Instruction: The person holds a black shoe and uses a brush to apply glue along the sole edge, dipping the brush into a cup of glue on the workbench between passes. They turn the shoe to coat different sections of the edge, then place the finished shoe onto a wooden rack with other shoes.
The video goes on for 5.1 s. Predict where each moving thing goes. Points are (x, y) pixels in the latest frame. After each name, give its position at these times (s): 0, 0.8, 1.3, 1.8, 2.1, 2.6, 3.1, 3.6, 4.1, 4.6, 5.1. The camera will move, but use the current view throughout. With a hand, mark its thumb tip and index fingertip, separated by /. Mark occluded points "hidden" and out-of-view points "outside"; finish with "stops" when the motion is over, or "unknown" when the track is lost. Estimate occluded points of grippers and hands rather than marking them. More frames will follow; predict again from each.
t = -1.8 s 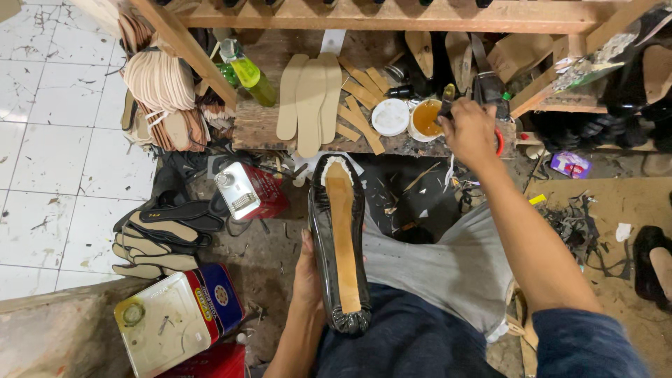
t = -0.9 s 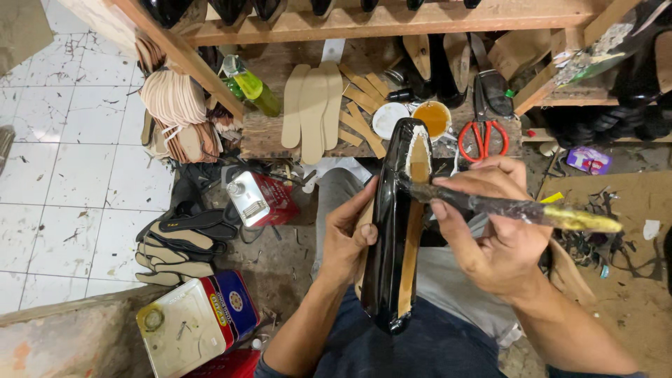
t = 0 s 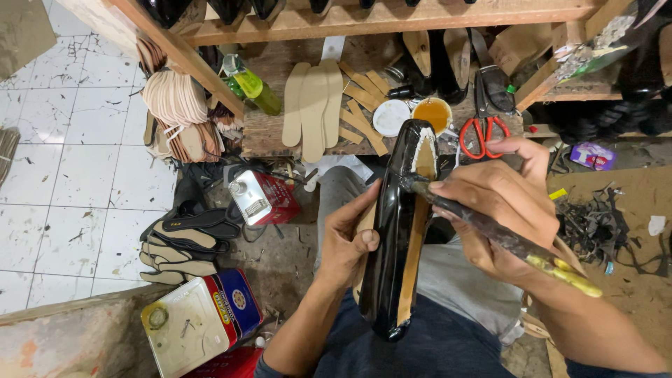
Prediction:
black glossy shoe: (399, 229) (400, 231) (403, 228) (401, 222) (400, 218) (402, 205) (397, 193) (405, 204) (404, 209) (393, 201) (440, 177)
glue brush with yellow-tipped handle: (502, 236) (496, 256) (486, 269) (474, 286) (469, 305) (468, 290) (454, 330) (518, 163) (461, 198) (563, 136) (547, 170)
left hand: (378, 238)/(378, 185) (369, 234)/(383, 181) (370, 217)/(384, 180) (368, 214)/(383, 171) (371, 207)/(384, 168) (368, 191)/(382, 163) (365, 177)/(381, 150) (376, 197)/(392, 160) (369, 199)/(394, 161) (361, 196)/(386, 190) (311, 237)/(367, 169)
right hand: (444, 202)/(445, 191) (447, 217)/(437, 197) (436, 226)/(429, 212) (433, 239)/(424, 228) (427, 256)/(418, 245) (428, 254)/(418, 239) (418, 277)/(411, 269) (447, 180)/(452, 165) (437, 172)/(437, 158) (507, 136)/(512, 124) (499, 176)/(494, 125)

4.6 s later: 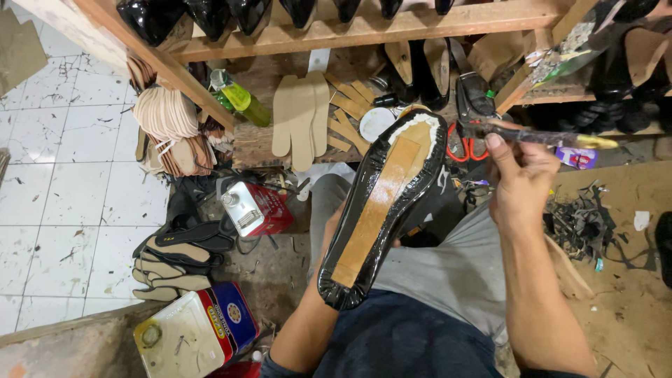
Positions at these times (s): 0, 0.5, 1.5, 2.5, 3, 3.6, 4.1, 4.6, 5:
black glossy shoe: (382, 206) (424, 179) (340, 217) (380, 183) (391, 178) (369, 185) (358, 202) (375, 181) (391, 177)
glue brush with yellow-tipped handle: (541, 136) (527, 169) (427, 113) (512, 164) (498, 210) (479, 95) (434, 110) (505, 141) (504, 198)
left hand: (351, 202)/(375, 195) (299, 242)/(352, 174) (340, 252)/(307, 216) (378, 224)/(352, 191) (385, 223)/(368, 198) (366, 219)/(342, 193) (357, 232)/(334, 206) (374, 214)/(353, 186) (386, 216)/(369, 190)
right hand: (488, 139)/(492, 127) (482, 176)/(475, 128) (422, 128)/(432, 116) (450, 179)/(453, 160) (432, 200)/(435, 177) (449, 114)/(453, 106) (428, 128)/(437, 120) (453, 165)/(455, 152) (431, 202)/(434, 180)

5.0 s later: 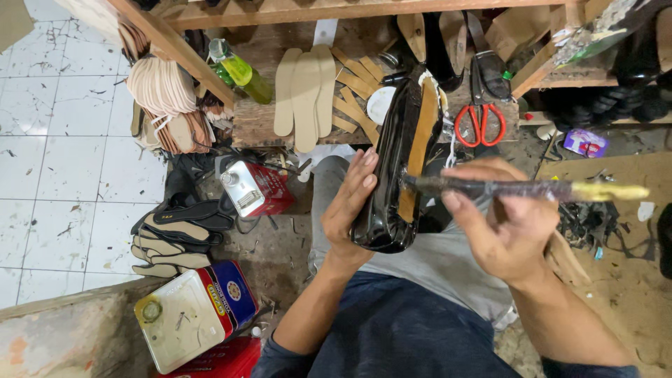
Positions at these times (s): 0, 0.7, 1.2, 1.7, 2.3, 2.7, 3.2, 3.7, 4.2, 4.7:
black glossy shoe: (401, 163) (403, 164) (401, 165) (401, 164) (409, 177) (414, 183) (407, 210) (408, 214) (413, 227) (407, 226)
glue brush with yellow-tipped handle: (523, 189) (523, 180) (520, 209) (516, 223) (523, 237) (523, 267) (507, 274) (517, 265) (470, 244) (467, 248)
left hand: (394, 202)/(378, 175) (395, 202)/(382, 177) (391, 199)/(379, 174) (389, 200)/(379, 174) (399, 207)/(387, 172) (399, 211)/(390, 173) (415, 251)/(403, 178) (412, 252)/(404, 182) (373, 204)/(383, 181) (367, 198)/(380, 170)
right hand: (443, 190)/(448, 167) (448, 198)/(449, 178) (443, 214)/(441, 191) (437, 225)/(438, 204) (446, 224)/(444, 204) (449, 236)/(437, 219) (448, 225)/(436, 214) (448, 217)/(439, 212) (430, 197)/(429, 179) (428, 195)/(425, 177)

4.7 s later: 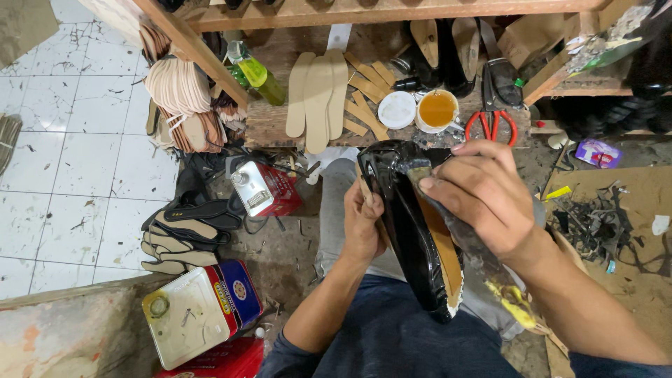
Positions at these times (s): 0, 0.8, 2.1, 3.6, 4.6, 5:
black glossy shoe: (415, 229) (413, 236) (408, 237) (406, 237) stops
glue brush with yellow-tipped handle: (475, 250) (467, 246) (459, 246) (543, 131) (475, 247) (478, 220)
left hand: (375, 199)/(389, 172) (373, 192)/(391, 178) (368, 184)/(389, 177) (373, 198)/(388, 182) (373, 197)/(388, 181) (363, 196)/(388, 181)
right hand: (437, 197)/(435, 179) (433, 201)/(429, 180) (429, 206)/(420, 190) (453, 160)/(459, 145) (427, 195)/(427, 180) (432, 188)/(433, 174)

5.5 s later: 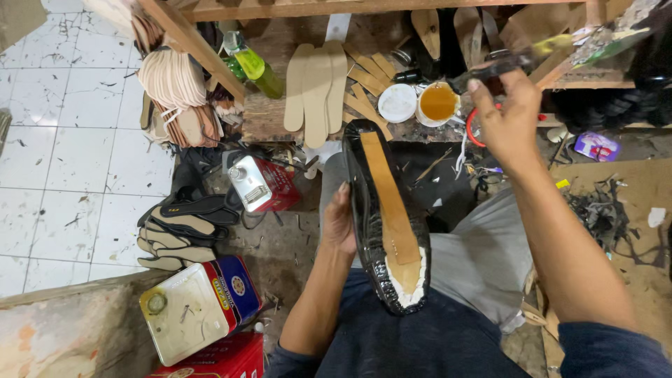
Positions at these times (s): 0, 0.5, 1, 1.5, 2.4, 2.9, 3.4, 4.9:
black glossy shoe: (386, 217) (355, 221) (366, 214) (389, 205) (386, 206) (388, 205) (387, 204) (487, 211)
glue brush with yellow-tipped handle: (510, 64) (458, 86) (462, 97) (477, 163) (465, 190) (464, 191) (463, 194) hidden
left hand: (339, 180)/(363, 171) (321, 196)/(361, 189) (335, 188)/(374, 182) (359, 180)/(367, 156) (358, 187)/(363, 159) (359, 185)/(368, 158) (357, 180)/(369, 158) (407, 250)/(407, 204)
right hand: (474, 81)/(475, 72) (445, 102)/(457, 100) (454, 114)/(468, 111) (425, 157)/(431, 136) (429, 175)/(423, 165) (431, 176)/(423, 164) (431, 189)/(419, 173) (509, 148)/(523, 116)

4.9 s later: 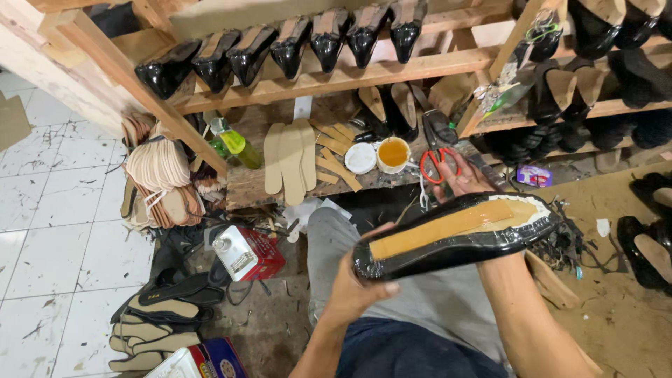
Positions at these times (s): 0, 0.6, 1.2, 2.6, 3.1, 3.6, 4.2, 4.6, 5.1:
black glossy shoe: (457, 235) (442, 62) (447, 17) (452, 19) stops
glue brush with yellow-tipped handle: hidden (503, 246) (531, 272) (535, 295) (532, 280) (547, 300) (633, 290) (667, 259) (473, 177)
black glossy shoe: (543, 29) (543, 29) (543, 29) (509, 32) (516, 33) (559, 24) (519, 193) (489, 223) (329, 224)
left hand: (395, 284)/(387, 242) (429, 104)/(411, 88) (448, 33)/(414, 13) (523, 56)/(505, 14) (547, 45)/(513, 15) (593, 37)/(557, 6) (461, 172)/(476, 178) (408, 179)/(439, 160) (299, 248)/(328, 215)
right hand: (461, 181)/(465, 155) (477, 240)/(505, 218) (502, 265)/(535, 244) (512, 290)/(546, 275) (508, 273)/(542, 257) (527, 281)/(567, 271) (572, 279)/(667, 276) (534, 270)/(614, 218) (443, 178)/(446, 171)

